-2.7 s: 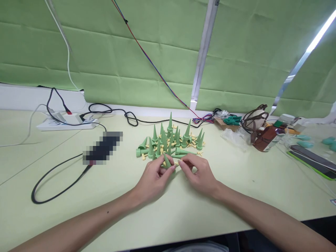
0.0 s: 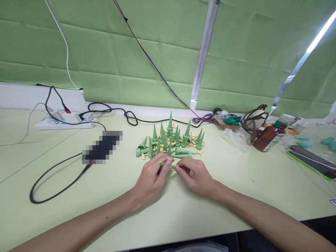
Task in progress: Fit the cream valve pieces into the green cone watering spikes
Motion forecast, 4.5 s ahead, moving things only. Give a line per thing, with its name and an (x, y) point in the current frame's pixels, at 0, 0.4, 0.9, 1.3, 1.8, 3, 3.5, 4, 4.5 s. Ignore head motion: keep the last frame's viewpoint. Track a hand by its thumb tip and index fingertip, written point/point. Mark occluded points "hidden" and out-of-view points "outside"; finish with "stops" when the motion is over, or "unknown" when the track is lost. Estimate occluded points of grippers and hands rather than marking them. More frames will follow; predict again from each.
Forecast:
left hand: (170, 161)/(174, 166) (171, 163)/(174, 171) (172, 163)/(174, 171) (172, 164)/(174, 172) (172, 163)/(174, 171) (172, 164)/(174, 171) (173, 164)/(171, 176) (173, 165)/(172, 175) (174, 165)/(175, 172)

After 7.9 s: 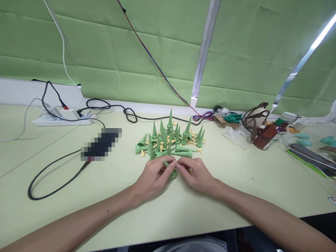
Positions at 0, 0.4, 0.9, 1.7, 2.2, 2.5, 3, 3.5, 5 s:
left hand: (174, 163)/(177, 167) (173, 159)/(174, 167) (172, 157)/(174, 165) (171, 156)/(173, 164) (172, 161)/(173, 170) (172, 159)/(174, 166) (172, 152)/(173, 161) (174, 156)/(174, 165) (172, 169)/(183, 163)
right hand: (177, 166)/(180, 173) (176, 165)/(179, 173) (177, 165)/(179, 172) (177, 165)/(179, 172) (178, 164)/(181, 172) (178, 163)/(180, 172) (180, 162)/(179, 170) (179, 162)/(180, 170) (180, 158)/(182, 170)

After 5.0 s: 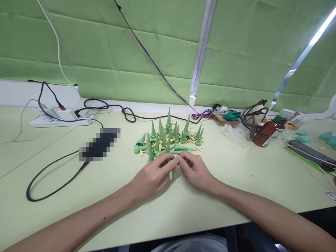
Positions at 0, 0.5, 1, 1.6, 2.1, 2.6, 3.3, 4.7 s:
green cone watering spike: (171, 168) (177, 160) (175, 166) (178, 167) (178, 162) (173, 163) (173, 162) (178, 159)
cream valve piece: hidden (183, 154) (180, 159) hidden hidden (179, 163) (178, 164) (182, 159)
left hand: (170, 168)/(181, 162) (168, 159)/(169, 159) (173, 161)/(165, 173) (174, 168)/(174, 172) (169, 163)/(169, 168) (174, 157)/(170, 175) (175, 165)/(172, 171) (171, 158)/(166, 171)
right hand: (178, 157)/(181, 168) (185, 152)/(185, 160) (182, 156)/(183, 165) (183, 157)/(191, 170) (185, 155)/(190, 166) (181, 160)/(183, 168) (180, 160)/(186, 170) (184, 155)/(186, 165)

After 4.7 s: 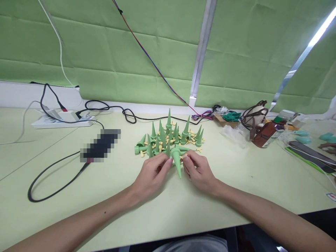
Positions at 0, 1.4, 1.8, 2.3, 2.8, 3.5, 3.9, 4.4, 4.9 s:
green cone watering spike: (177, 160) (177, 167) (176, 165) (177, 158) (176, 168) (176, 163) (178, 171) (180, 164) (178, 172)
left hand: (171, 159)/(167, 172) (174, 168)/(175, 164) (171, 166)/(179, 163) (174, 165)/(171, 160) (173, 160)/(173, 181) (179, 175)/(179, 168) (172, 172)/(185, 166) (173, 164)/(172, 169) (175, 162)/(167, 182)
right hand: (184, 157)/(186, 166) (183, 159)/(189, 172) (183, 159)/(190, 172) (184, 157)/(186, 168) (184, 160)/(183, 173) (182, 158)/(190, 171) (183, 159)/(190, 173) (187, 156)/(192, 170) (186, 160)/(191, 173)

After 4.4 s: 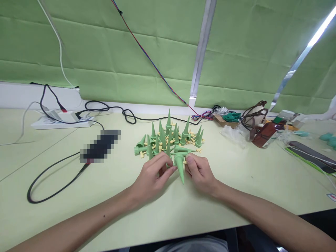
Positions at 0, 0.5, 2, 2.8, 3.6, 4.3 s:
green cone watering spike: (180, 165) (178, 173) (176, 166) stops
left hand: (173, 165)/(172, 170) (175, 162)/(167, 183) (172, 168)/(180, 163) (176, 169)/(171, 173) (178, 170)/(173, 182) (170, 156)/(175, 183)

